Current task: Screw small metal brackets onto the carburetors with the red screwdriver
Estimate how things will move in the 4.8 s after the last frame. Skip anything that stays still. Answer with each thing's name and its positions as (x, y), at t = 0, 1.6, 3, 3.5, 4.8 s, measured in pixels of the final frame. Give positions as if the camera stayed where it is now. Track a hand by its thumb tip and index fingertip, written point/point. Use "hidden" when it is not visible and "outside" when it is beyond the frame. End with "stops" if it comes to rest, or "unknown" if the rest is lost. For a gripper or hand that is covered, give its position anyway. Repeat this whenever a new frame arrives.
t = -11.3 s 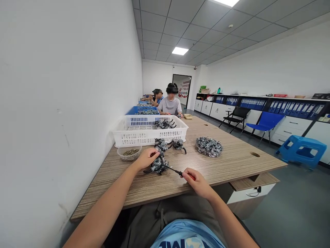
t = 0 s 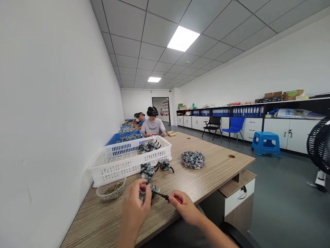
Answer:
red-handled screwdriver: (170, 198) (170, 180) (167, 188) (168, 187) (168, 184)
metal carburetor with black hoses: (148, 192) (154, 192) (153, 194) (154, 193) (156, 192)
left hand: (146, 185)/(143, 182) (156, 203)/(150, 186) (157, 204)/(152, 195) (158, 204)/(153, 194) (155, 196)/(154, 192)
right hand: (167, 198)/(170, 205) (163, 189)/(164, 184) (163, 195)/(167, 197) (164, 195)/(167, 196) (165, 192)/(167, 191)

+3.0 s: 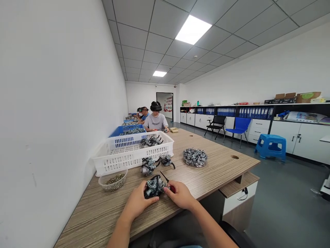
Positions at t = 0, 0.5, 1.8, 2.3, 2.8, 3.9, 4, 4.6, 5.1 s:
red-handled screwdriver: (168, 183) (169, 182) (170, 179) (173, 178) (200, 173) (232, 159) (233, 160) (224, 164) (225, 163)
metal carburetor with black hoses: (154, 187) (155, 186) (157, 185) (160, 184) (191, 184) (219, 169) (219, 168) (215, 167) (217, 166)
left hand: (158, 197)/(152, 187) (158, 197)/(154, 187) (156, 189)/(155, 185) (154, 185)/(153, 187) (153, 189)/(152, 188) (154, 194)/(155, 192) stops
right hand: (163, 188)/(168, 191) (164, 189)/(167, 190) (165, 187)/(167, 186) (167, 183)/(170, 185) (193, 176)/(197, 178) (223, 164)/(227, 164) (224, 164)/(227, 164) (216, 163)/(218, 163) (216, 162)/(219, 162)

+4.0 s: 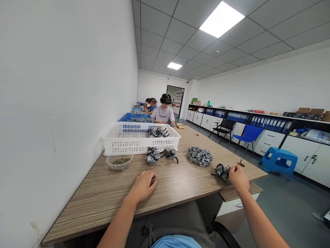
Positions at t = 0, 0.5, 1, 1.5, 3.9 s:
red-handled screwdriver: (239, 167) (229, 169) (230, 169) (235, 169) hidden
metal carburetor with black hoses: (222, 172) (219, 171) (220, 169) (221, 167) (234, 150)
right hand: (228, 169)/(232, 170) (220, 167)/(223, 167) (221, 165)/(224, 166) (220, 169)/(225, 167) (233, 153)/(238, 154)

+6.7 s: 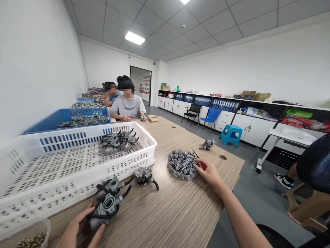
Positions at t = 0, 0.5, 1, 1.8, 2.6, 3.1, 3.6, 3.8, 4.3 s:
red-handled screwdriver: (202, 163) (198, 163) (201, 153) (137, 207) stops
metal carburetor with black hoses: hidden hidden (109, 207) (110, 214) (109, 217) stops
small metal bracket: hidden hidden (192, 159) (125, 223) (127, 222) (125, 217) (122, 222) (122, 221) (123, 219)
right hand: (194, 164)/(196, 162) (193, 164)/(195, 164) (191, 156)/(193, 154) (126, 231)/(127, 219) (134, 219)/(127, 216) (131, 217)/(126, 214) (128, 221)/(124, 218) (128, 221)/(123, 217) (128, 218)/(123, 214)

